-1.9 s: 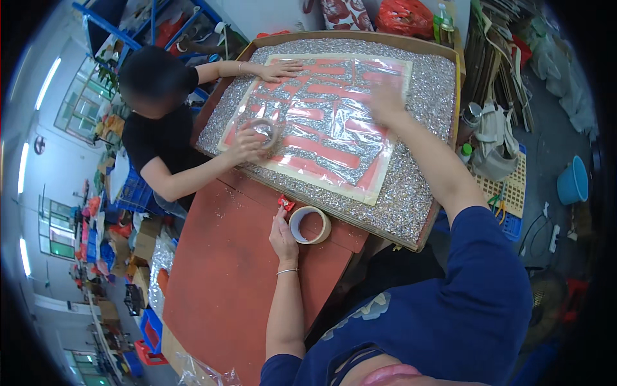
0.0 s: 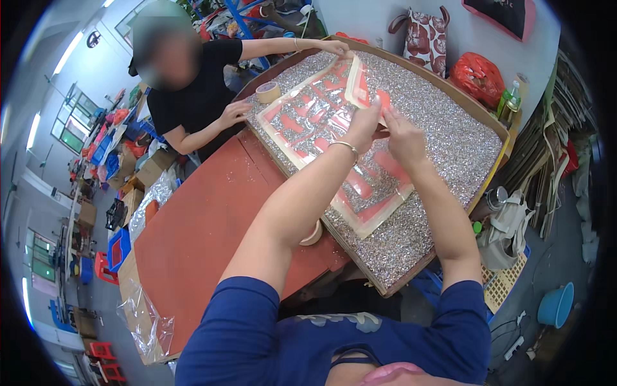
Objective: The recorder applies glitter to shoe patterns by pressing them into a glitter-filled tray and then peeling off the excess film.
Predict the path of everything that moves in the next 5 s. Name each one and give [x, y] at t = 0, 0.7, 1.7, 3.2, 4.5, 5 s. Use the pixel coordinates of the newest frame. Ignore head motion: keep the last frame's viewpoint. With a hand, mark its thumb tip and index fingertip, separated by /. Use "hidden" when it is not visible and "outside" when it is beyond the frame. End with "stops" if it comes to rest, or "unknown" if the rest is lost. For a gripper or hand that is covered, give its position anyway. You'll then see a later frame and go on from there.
pink stencil sheet with taped border: [333, 145] [379, 66] [345, 63] [206, 253] [221, 253] [219, 251]
clear film with glitter patterns: [333, 145] [378, 66] [355, 59] [211, 249] [219, 249] [219, 249]
long pink cutout strip: hidden hidden hidden [197, 265] [210, 268] [206, 264]
long pink cutout strip: hidden hidden hidden [238, 234] [255, 230] [252, 234]
left hand: [379, 96]/[387, 109] outside outside [190, 328]/[199, 315] [197, 329]/[204, 329] [201, 327]/[201, 327]
right hand: [391, 125]/[390, 108] [418, 111]/[417, 111] [408, 122]/[377, 124] [223, 317]/[205, 298] [199, 324]/[204, 323] [207, 285]/[212, 287]

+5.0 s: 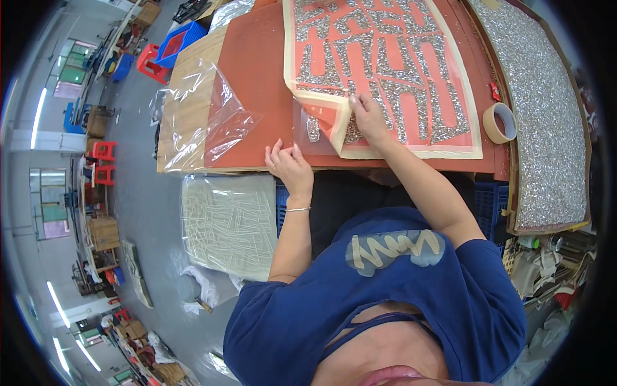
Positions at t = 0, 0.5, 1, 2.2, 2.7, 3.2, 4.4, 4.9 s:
pink stencil sheet with taped border: [381, 72] [375, 76] [369, 62] [372, 70] [376, 64] [376, 64] [385, 61] [392, 29]
long pink cutout strip: [359, 75] [362, 85] hidden [361, 80] [358, 74] outside [489, 53] [489, 53]
long pink cutout strip: [439, 85] [439, 85] [433, 72] [438, 82] stops
left hand: [294, 147]/[292, 147] [312, 155]/[313, 139] [307, 152]/[317, 136] [370, 155]/[368, 138] [375, 152]/[372, 133] [372, 150]/[366, 136] [389, 151]/[386, 135] [388, 153]/[376, 131]
right hand: [348, 99]/[347, 105] [324, 152]/[331, 146] [372, 89]/[374, 86] [380, 127]/[377, 120] [368, 126]/[371, 119] [474, 6]/[471, 0] [397, 149]/[399, 143] [467, 35]/[466, 35]

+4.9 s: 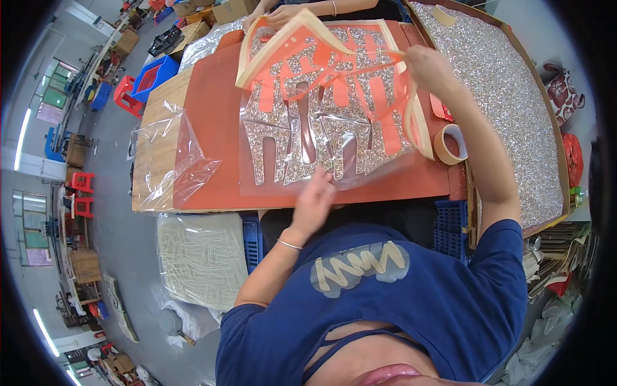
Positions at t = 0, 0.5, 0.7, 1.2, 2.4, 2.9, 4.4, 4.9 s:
pink stencil sheet with taped border: [333, 68] [324, 103] [324, 103] [324, 103] [318, 50] [304, 108] [309, 99] [306, 108]
long pink cutout strip: [384, 114] [373, 113] [373, 113] [391, 90] [422, 87] stops
left hand: [335, 190]/[323, 169] [357, 180]/[351, 171] [370, 186]/[362, 177] [384, 181]/[380, 165] [393, 172]/[399, 156] [366, 156]/[367, 145] [329, 119]/[319, 96] [324, 105]/[318, 96]
right hand: [409, 60]/[409, 60] [388, 153]/[385, 149] [389, 157]/[386, 149] [415, 84]/[408, 77] outside [391, 133]/[397, 135] [327, 93]/[315, 86] [340, 100]/[332, 81]

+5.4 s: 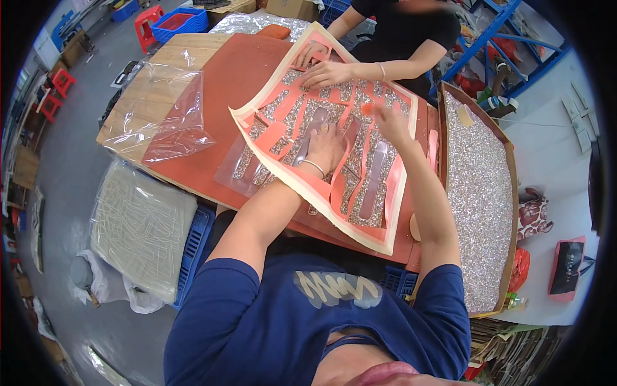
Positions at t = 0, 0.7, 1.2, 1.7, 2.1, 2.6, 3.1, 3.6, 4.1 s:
pink stencil sheet with taped border: [337, 135] [319, 135] [321, 134] [322, 138] [320, 134] [363, 95] [346, 138] [332, 144] [360, 145]
left hand: [336, 144]/[334, 135] [323, 156]/[328, 138] [337, 161]/[334, 142] [338, 158]/[332, 135] [341, 165]/[338, 149] [351, 156]/[350, 135] [303, 125]/[310, 124] [307, 133]/[309, 123] [311, 144]/[311, 138]
right hand: [379, 111]/[370, 109] [284, 125]/[284, 123] [283, 123]/[286, 123] [314, 84]/[317, 84] [296, 148]/[284, 139] [366, 60]/[361, 68] [315, 146]/[315, 133] [341, 156]/[348, 136] [328, 211]/[334, 182]

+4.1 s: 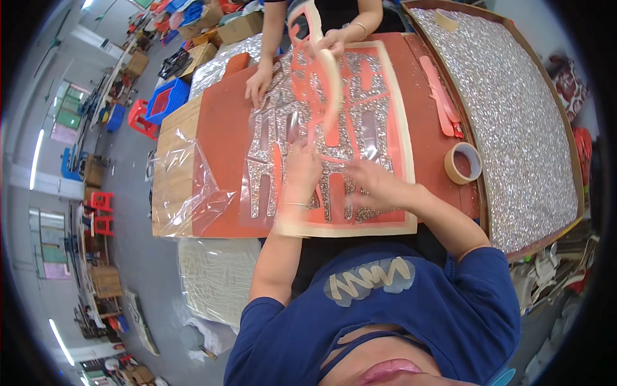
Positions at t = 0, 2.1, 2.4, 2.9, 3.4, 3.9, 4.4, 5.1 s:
pink stencil sheet with taped border: [347, 125] [346, 124] [363, 68] [353, 123] [358, 121] [353, 121] [326, 138] [328, 145]
left hand: [311, 147]/[309, 142] [401, 193]/[394, 167] [406, 189]/[397, 161] [409, 145]/[397, 125] [427, 142]/[406, 114] [429, 141]/[408, 115] [421, 162]/[406, 134] [348, 153]/[338, 145]
right hand: [351, 203]/[344, 174] [452, 111]/[447, 105] outside [403, 152]/[398, 140] [360, 178]/[358, 172] [371, 178]/[365, 173] [409, 192]/[400, 186] [431, 213]/[425, 210]

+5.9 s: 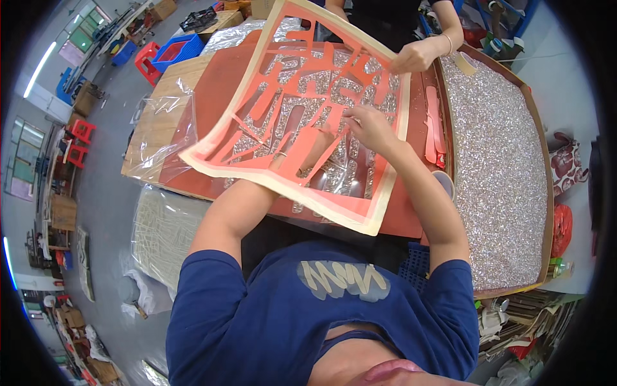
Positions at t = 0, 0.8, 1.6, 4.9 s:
pink stencil sheet with taped border: [308, 111] [309, 122] [308, 121] [341, 109]
left hand: [323, 138]/[315, 126] [320, 120]/[310, 106] [330, 121]/[318, 107] [327, 125]/[324, 107]
right hand: [349, 124]/[348, 117] [355, 102]/[355, 99] [411, 151]/[408, 133] [425, 172]/[432, 160]

